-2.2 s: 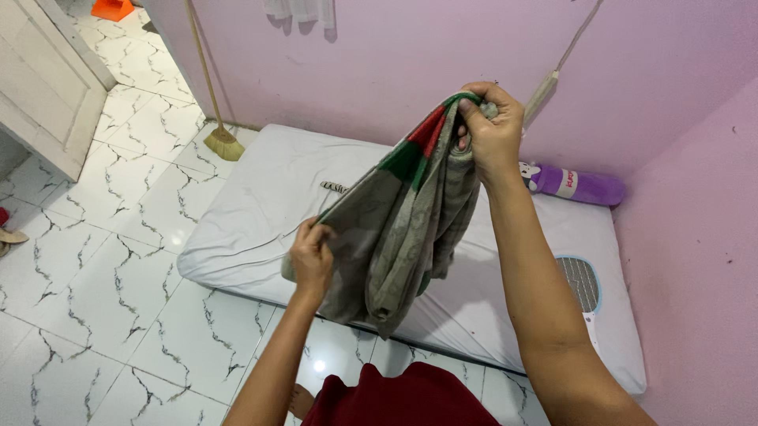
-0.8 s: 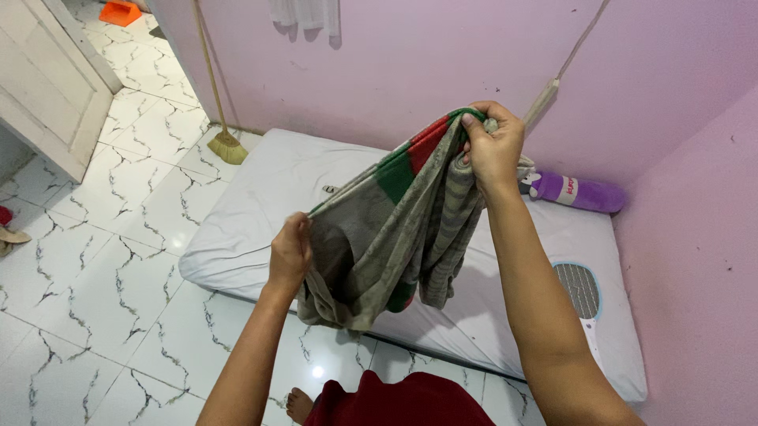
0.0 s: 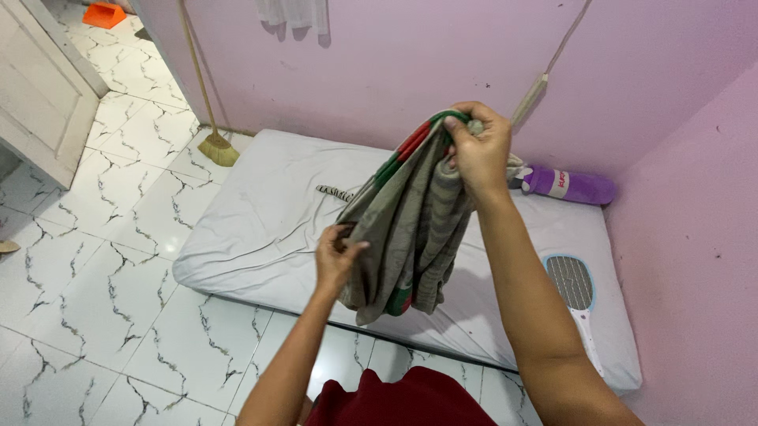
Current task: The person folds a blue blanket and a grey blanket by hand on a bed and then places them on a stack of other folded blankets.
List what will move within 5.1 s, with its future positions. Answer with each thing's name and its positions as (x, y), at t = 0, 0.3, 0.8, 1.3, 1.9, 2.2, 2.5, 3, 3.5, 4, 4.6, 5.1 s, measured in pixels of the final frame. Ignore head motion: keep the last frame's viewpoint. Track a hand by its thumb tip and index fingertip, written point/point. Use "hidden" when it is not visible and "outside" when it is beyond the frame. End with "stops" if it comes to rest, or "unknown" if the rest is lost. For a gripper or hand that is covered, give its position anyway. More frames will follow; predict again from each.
grey patterned blanket with red and green stripe: (405, 219) (392, 231) (376, 252) (362, 296) (400, 239) (411, 207) (409, 213) (397, 227) (405, 222) (382, 236) (341, 287) (337, 312)
left hand: (367, 244)/(350, 228) (320, 227)/(316, 227) (328, 223)/(325, 214) (360, 224)/(354, 217) (349, 253)/(348, 244) (330, 260)/(331, 256) (358, 253)/(340, 240) (354, 242)/(325, 234) (295, 274)/(286, 244) (230, 237)/(240, 227) (260, 211)/(275, 215) (284, 236)/(295, 245)
right hand: (445, 116)/(443, 113) (463, 122)/(463, 119) (432, 181)/(434, 165) (372, 234)/(366, 225) (420, 176)/(408, 168) (444, 130)/(437, 128) (439, 127)/(431, 125) (422, 138)/(413, 135) (458, 137)/(450, 132) (456, 160)/(453, 152) (448, 162)/(460, 171) (409, 188)/(409, 200)

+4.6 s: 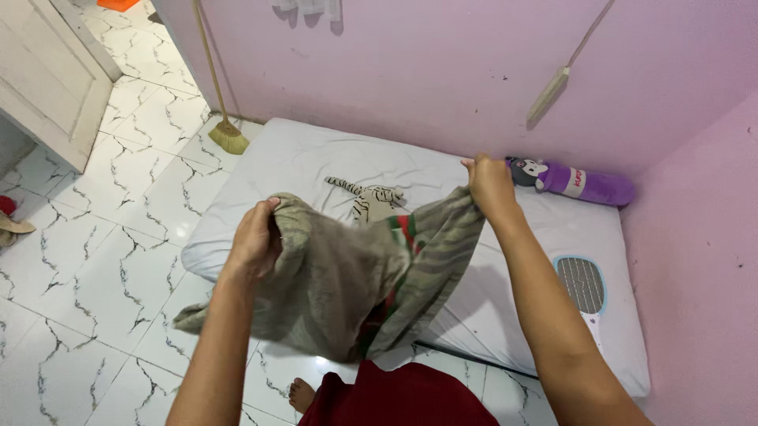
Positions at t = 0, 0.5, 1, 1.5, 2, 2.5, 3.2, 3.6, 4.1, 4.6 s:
grey patterned blanket with red and green stripe: (349, 278) (345, 303) (361, 304) (363, 304) (361, 304) (358, 306) (394, 214) (449, 159) (422, 180) (447, 133)
left hand: (272, 199)/(287, 204) (295, 224)/(305, 234) (352, 232)/(358, 244) (364, 247)/(351, 232) (354, 249)/(348, 233) (352, 256)/(346, 227) (351, 281)/(356, 270) (361, 311)/(360, 293) (210, 168)/(215, 172) outside
right hand: (464, 157)/(475, 166) (422, 182)/(421, 194) (354, 257)/(351, 238) (365, 247)/(356, 223) (361, 238)/(369, 234) (357, 255)/(346, 234) (463, 97)/(452, 101) (567, 36)/(546, 30) (726, 74)/(726, 62) outside

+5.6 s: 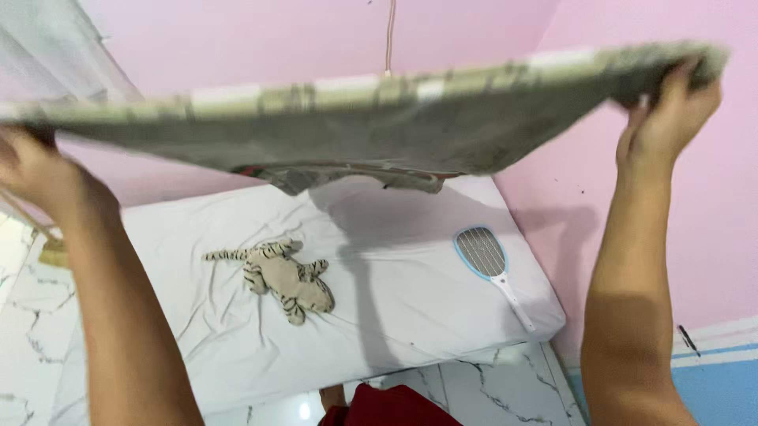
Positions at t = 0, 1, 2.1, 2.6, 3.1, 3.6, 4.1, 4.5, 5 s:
grey patterned blanket with red and green stripe: (361, 128) (384, 279) (379, 260) (389, 251) (411, 247) (418, 252) (423, 296) (410, 261) (407, 268)
left hand: (15, 123)/(29, 107) (262, 318)/(261, 323) (326, 328)/(313, 331) (343, 280)/(344, 285) (390, 217)/(370, 214) (405, 298)/(387, 296) (410, 331)/(415, 338) (368, 278)/(366, 282) (386, 286)/(372, 293)
right hand: (681, 62)/(673, 58) (502, 276)/(502, 281) (389, 288)/(388, 286) (375, 308)/(368, 300) (453, 319)/(457, 317) (454, 299)/(469, 311) (471, 340)/(468, 349) (438, 256)/(440, 256) (435, 275)/(443, 279)

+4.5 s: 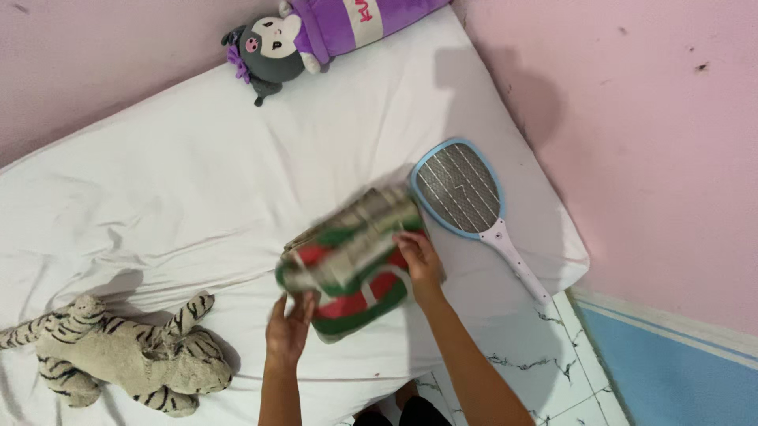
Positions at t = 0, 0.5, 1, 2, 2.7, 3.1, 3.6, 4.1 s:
grey patterned blanket with red and green stripe: (355, 263) (355, 262) (423, 415) hidden hidden hidden hidden hidden
left hand: (288, 299)/(290, 295) (323, 303)/(306, 302) (379, 343)/(382, 342) unknown
right hand: (406, 248)/(409, 236) (404, 267)/(417, 254) outside unknown

